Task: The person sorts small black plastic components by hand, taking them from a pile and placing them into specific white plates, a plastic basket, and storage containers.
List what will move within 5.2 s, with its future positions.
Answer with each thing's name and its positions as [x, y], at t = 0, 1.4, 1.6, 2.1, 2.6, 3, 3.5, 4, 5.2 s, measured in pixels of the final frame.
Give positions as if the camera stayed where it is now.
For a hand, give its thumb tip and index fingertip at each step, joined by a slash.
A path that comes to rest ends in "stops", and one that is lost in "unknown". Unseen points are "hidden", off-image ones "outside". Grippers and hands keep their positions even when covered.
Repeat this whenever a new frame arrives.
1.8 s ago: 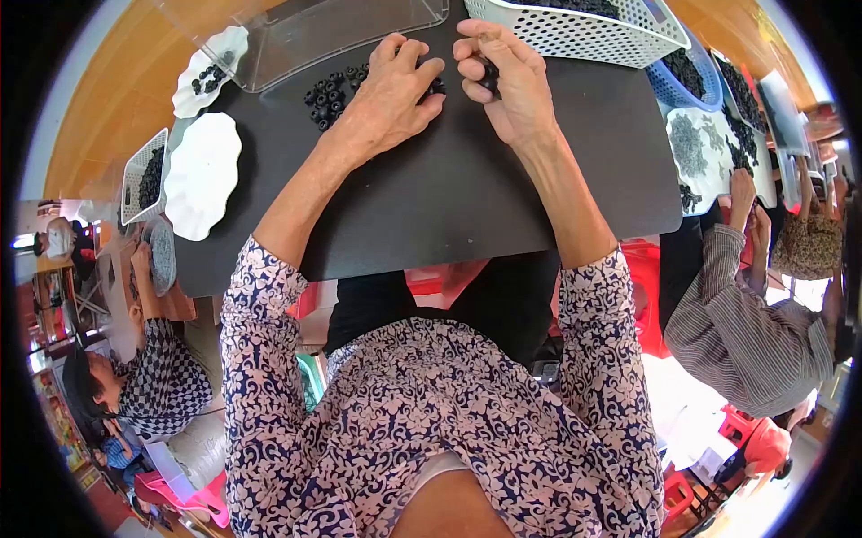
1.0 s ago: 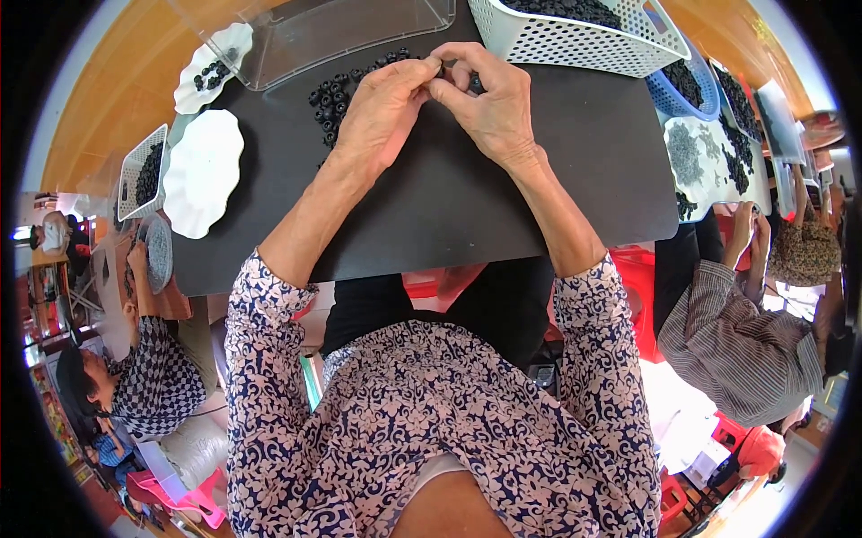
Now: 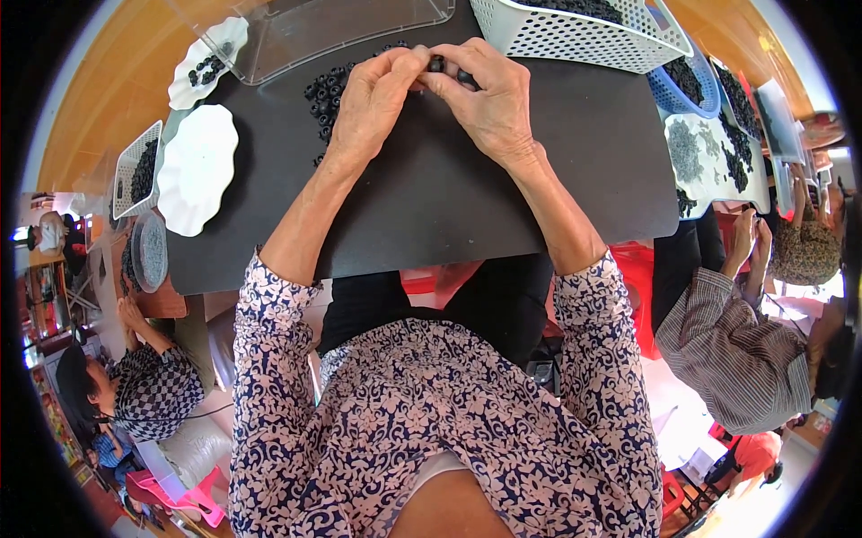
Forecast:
small black plastic component: hidden hidden hidden hidden hidden [413, 130] [418, 131] [439, 148] hidden
left hand: [418, 54]/[431, 72] [356, 24]/[370, 25] [349, 95]/[348, 84] [385, 137]/[380, 119] [398, 129]/[393, 119] [390, 119]/[407, 100] [413, 138]/[404, 120] [431, 145]/[440, 152] [397, 158]/[398, 130]
right hand: [429, 79]/[436, 54] [457, 30]/[457, 26] [437, 84]/[438, 88] [433, 89]/[435, 85] [423, 143]/[418, 113] [433, 133]/[428, 114] [447, 135]/[443, 123] [432, 161]/[433, 127] [460, 135]/[445, 132]

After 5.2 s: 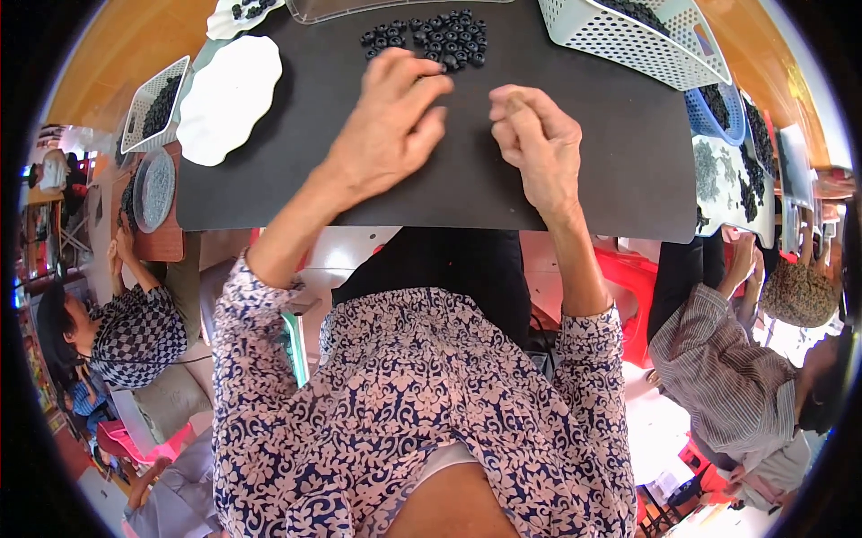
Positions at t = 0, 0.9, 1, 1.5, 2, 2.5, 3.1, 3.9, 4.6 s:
small black plastic component: hidden [481, 110] [475, 110] [466, 114] [481, 123] [465, 119] hidden hidden hidden
left hand: [437, 114]/[445, 86] [465, 100]/[484, 110] [458, 99]/[478, 106] [456, 100]/[472, 117] [466, 105]/[481, 117] [453, 112]/[466, 88] [492, 92]/[510, 88] [375, 115]/[378, 88] [399, 112]/[395, 88]
right hand: [508, 103]/[492, 98] [471, 123]/[480, 96] [470, 122]/[479, 95] [460, 125]/[466, 99] [461, 130]/[469, 98] [454, 130]/[465, 97] [461, 131]/[470, 102] [508, 100]/[493, 115] [469, 94]/[446, 83]

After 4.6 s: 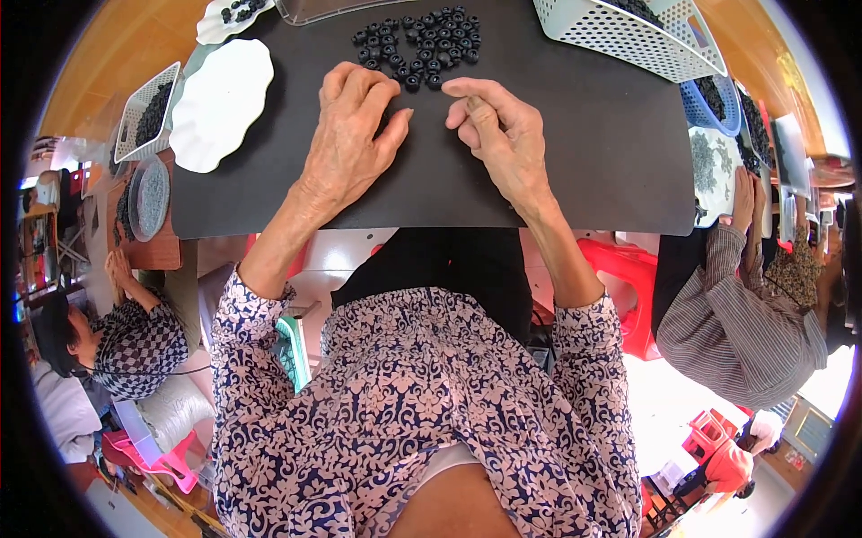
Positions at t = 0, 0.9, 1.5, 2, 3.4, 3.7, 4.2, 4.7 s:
handful of small black plastic components: hidden [487, 136] [475, 146] hidden [479, 141] [516, 133] [502, 133] [486, 139]
left hand: [400, 120]/[396, 96] [411, 125]/[407, 103] [447, 86]/[468, 94] [409, 104]/[405, 80] [443, 84]/[471, 87] [415, 80]/[430, 58] [453, 86]/[458, 90] [460, 67]/[481, 74]
right hand: [469, 100]/[446, 90] [445, 122]/[442, 102] [432, 131]/[436, 102] [473, 95]/[465, 109] [444, 122]/[450, 101] [527, 83]/[500, 97] [454, 113]/[471, 85] [449, 116]/[453, 88]

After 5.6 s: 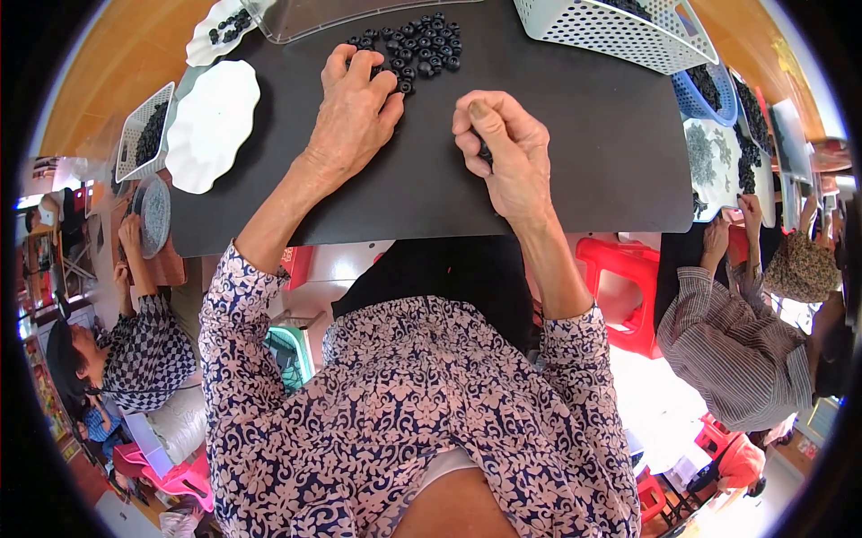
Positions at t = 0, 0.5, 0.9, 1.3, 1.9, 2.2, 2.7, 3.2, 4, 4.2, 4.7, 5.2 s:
handful of small black plastic components: [485, 152] [508, 133] [489, 138] [475, 146] [496, 137] [485, 132] [488, 132] [491, 136] [507, 133] [485, 138] [478, 138] [487, 133]
small black plastic component: hidden [409, 87] [439, 112] [434, 128] hidden hidden hidden hidden hidden hidden hidden hidden
left hand: [392, 98]/[392, 79] [403, 95]/[410, 73] [430, 94]/[445, 111] [435, 92]/[442, 128] [480, 94]/[492, 99] [435, 70]/[481, 82] [420, 73]/[461, 83] [373, 105]/[368, 87] [410, 102]/[402, 85] [429, 111]/[429, 106] [432, 90]/[449, 90] [454, 70]/[485, 66]
right hand: [480, 100]/[460, 113] [469, 105]/[459, 106] [444, 127]/[451, 100] [425, 147]/[429, 121] [456, 123]/[459, 106] [447, 127]/[452, 104] [449, 120]/[446, 109] [498, 93]/[480, 122] [468, 105]/[463, 100] [446, 122]/[459, 93] [444, 128]/[448, 100] [453, 122]/[456, 88]

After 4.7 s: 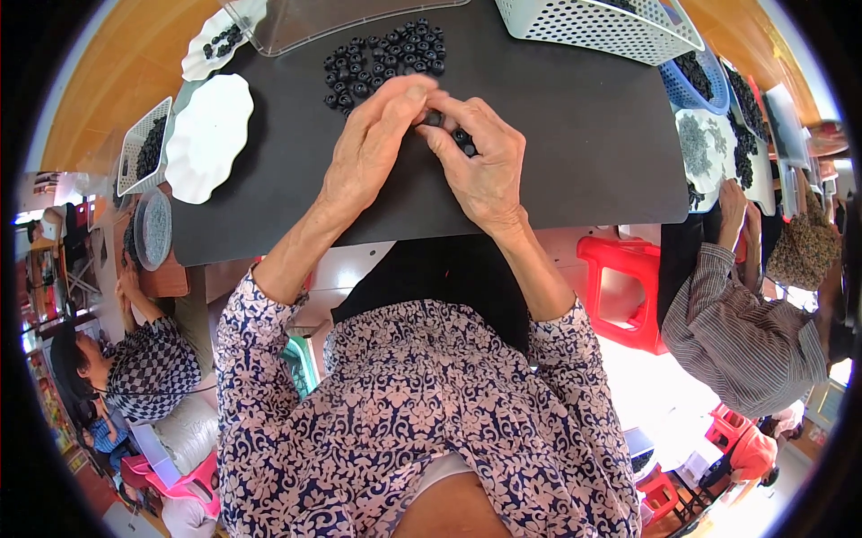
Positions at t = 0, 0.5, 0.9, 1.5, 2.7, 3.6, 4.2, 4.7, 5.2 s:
small black plastic component: hidden hidden hidden hidden hidden hidden [474, 71] [448, 85] [444, 86]
left hand: [415, 96]/[433, 95] [434, 75]/[466, 69] [336, 121]/[345, 96] [369, 137]/[372, 115] [431, 75]/[471, 87] [476, 132]/[478, 141] [474, 119]/[482, 125] [436, 79]/[455, 84] [435, 80]/[449, 92]
right hand: [429, 133]/[431, 105] [438, 126]/[439, 93] [437, 131]/[441, 116] [440, 121]/[424, 129] [433, 127]/[434, 107] outside [466, 76]/[471, 60] [444, 95]/[444, 74] [441, 99]/[439, 73]

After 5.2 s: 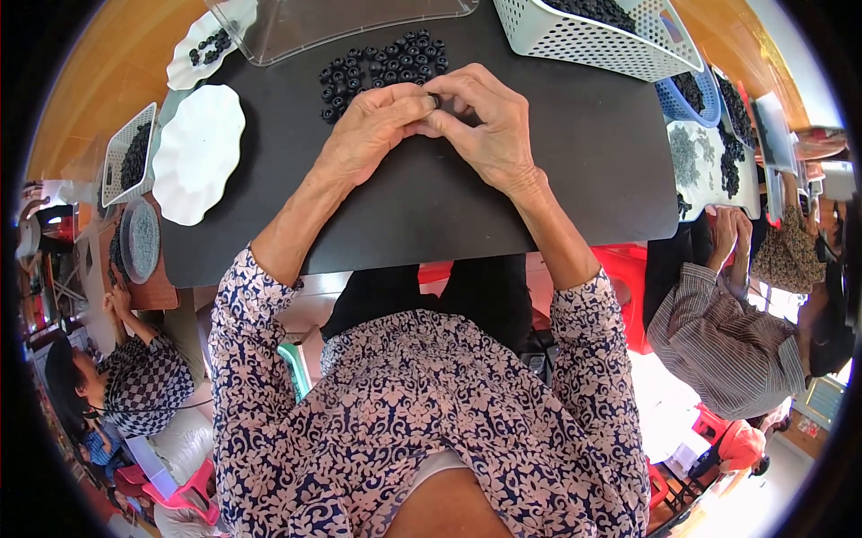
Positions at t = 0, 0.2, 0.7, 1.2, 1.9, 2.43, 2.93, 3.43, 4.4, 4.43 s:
small black plastic component: [434, 101] [437, 100] [444, 90] hidden hidden [490, 102] hidden hidden hidden hidden
left hand: [425, 95]/[438, 106] [424, 96]/[434, 111] [384, 81]/[397, 63] [407, 98]/[412, 77] [427, 100]/[417, 75] [435, 84]/[431, 75] [428, 75]/[447, 92] [421, 76]/[433, 59] [419, 91]/[426, 66] [418, 91]/[426, 65]
right hand: [431, 114]/[430, 88] [428, 117]/[429, 92] [434, 99]/[433, 83] [451, 82]/[443, 84] [456, 83]/[449, 81] [451, 94]/[450, 68] [442, 99]/[444, 73] [492, 55]/[483, 55] [489, 77]/[468, 68] [488, 77]/[467, 68]

